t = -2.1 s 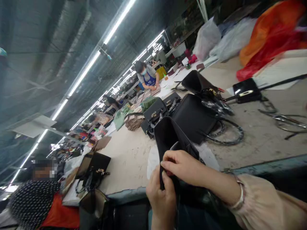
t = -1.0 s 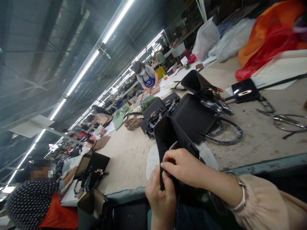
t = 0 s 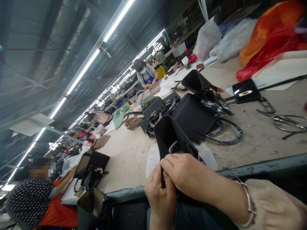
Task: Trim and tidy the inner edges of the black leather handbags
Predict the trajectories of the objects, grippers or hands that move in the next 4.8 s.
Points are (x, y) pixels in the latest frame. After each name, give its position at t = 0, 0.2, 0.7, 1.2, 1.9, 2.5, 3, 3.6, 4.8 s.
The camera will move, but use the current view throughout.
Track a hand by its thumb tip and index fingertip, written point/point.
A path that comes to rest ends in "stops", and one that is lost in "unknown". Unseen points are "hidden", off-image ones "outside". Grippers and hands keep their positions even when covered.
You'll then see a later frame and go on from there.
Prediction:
left hand: (165, 172)/(164, 163) (166, 174)/(167, 163) (164, 173)/(165, 162) (162, 175)/(163, 164) (157, 173)/(158, 169) (161, 174)/(161, 168) (161, 175)/(160, 168) (162, 175)/(162, 166) (163, 181)/(160, 168)
right hand: (169, 171)/(167, 174) (170, 169)/(167, 172) (167, 165)/(167, 168) (164, 160)/(163, 162) (164, 174)/(162, 165) (168, 169)/(163, 169) (169, 168)/(163, 167) (165, 170)/(157, 156) (166, 174)/(162, 175)

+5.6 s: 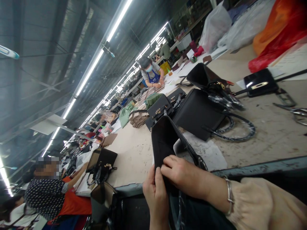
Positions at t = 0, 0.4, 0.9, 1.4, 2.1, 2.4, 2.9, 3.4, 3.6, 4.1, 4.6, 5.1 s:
black leather handbag with black lining: (175, 155) (176, 154) (175, 154) (175, 154) (175, 155) (177, 152) (180, 151) (179, 151) (180, 151) (180, 151) (177, 152) (179, 150)
left hand: (159, 169)/(162, 165) (159, 169)/(162, 165) (159, 170)/(162, 167) (162, 169)/(163, 167) (156, 167)/(158, 167) (162, 165)/(166, 165) (166, 165)/(169, 163) (165, 166)/(168, 163) (164, 166)/(169, 163) (167, 169)/(169, 163) (162, 169)/(163, 160) (165, 169)/(164, 159)
right hand: (167, 174)/(165, 176) (169, 168)/(162, 166) (167, 174)/(163, 172) (168, 174)/(161, 169) (169, 171)/(166, 173) (163, 160)/(165, 158) (165, 159)/(169, 155) (165, 164)/(167, 156) (165, 164)/(168, 156) (166, 163)/(168, 155) (162, 160)/(164, 156) (163, 159)/(167, 155)

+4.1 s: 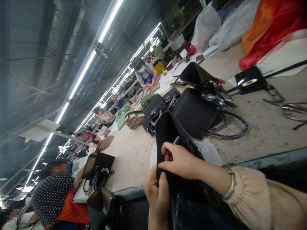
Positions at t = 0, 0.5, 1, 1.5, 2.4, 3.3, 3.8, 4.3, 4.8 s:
black leather handbag with black lining: (176, 151) (173, 153) (175, 151) (175, 151) (175, 152) (173, 153) (174, 153) (173, 160) (175, 162)
left hand: (163, 172)/(165, 164) (158, 172)/(159, 162) (161, 172)/(160, 161) (165, 172)/(165, 163) (167, 174)/(168, 161) (169, 176)/(166, 161) (169, 175)/(166, 161) (159, 176)/(157, 168) (154, 169)/(161, 169)
right hand: (162, 165)/(164, 157) (158, 162)/(159, 157) (159, 160)/(162, 157) (160, 159)/(164, 157) (165, 167)/(164, 158) (163, 176)/(161, 158) (163, 174)/(161, 158) (167, 179)/(161, 181) (195, 160)/(195, 137)

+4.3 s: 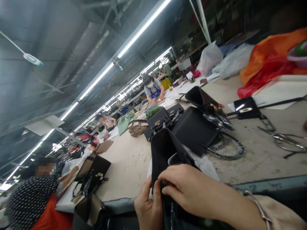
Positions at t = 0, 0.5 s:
left hand: (158, 184)/(156, 177) (154, 177)/(161, 179)
right hand: (167, 186)/(161, 187) (194, 172)/(195, 151)

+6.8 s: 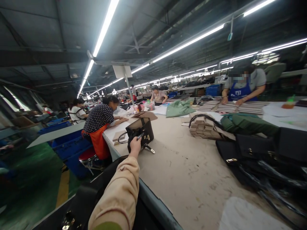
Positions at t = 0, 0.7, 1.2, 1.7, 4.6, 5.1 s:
black leather handbag with tan interior: (141, 133) outside hidden hidden hidden hidden
left hand: (141, 137)/(140, 138) outside unknown

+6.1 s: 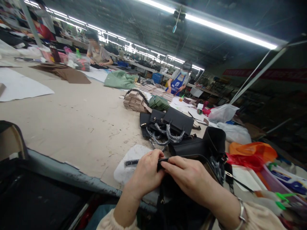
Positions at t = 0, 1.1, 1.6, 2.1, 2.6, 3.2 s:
left hand: (163, 167)/(164, 160) (163, 162)/(165, 161) (163, 160)/(165, 160) stops
right hand: (173, 171)/(162, 166) (172, 161)/(171, 163) (172, 159)/(170, 161) (172, 158)/(172, 162) (177, 161)/(178, 162) (180, 159)/(182, 163)

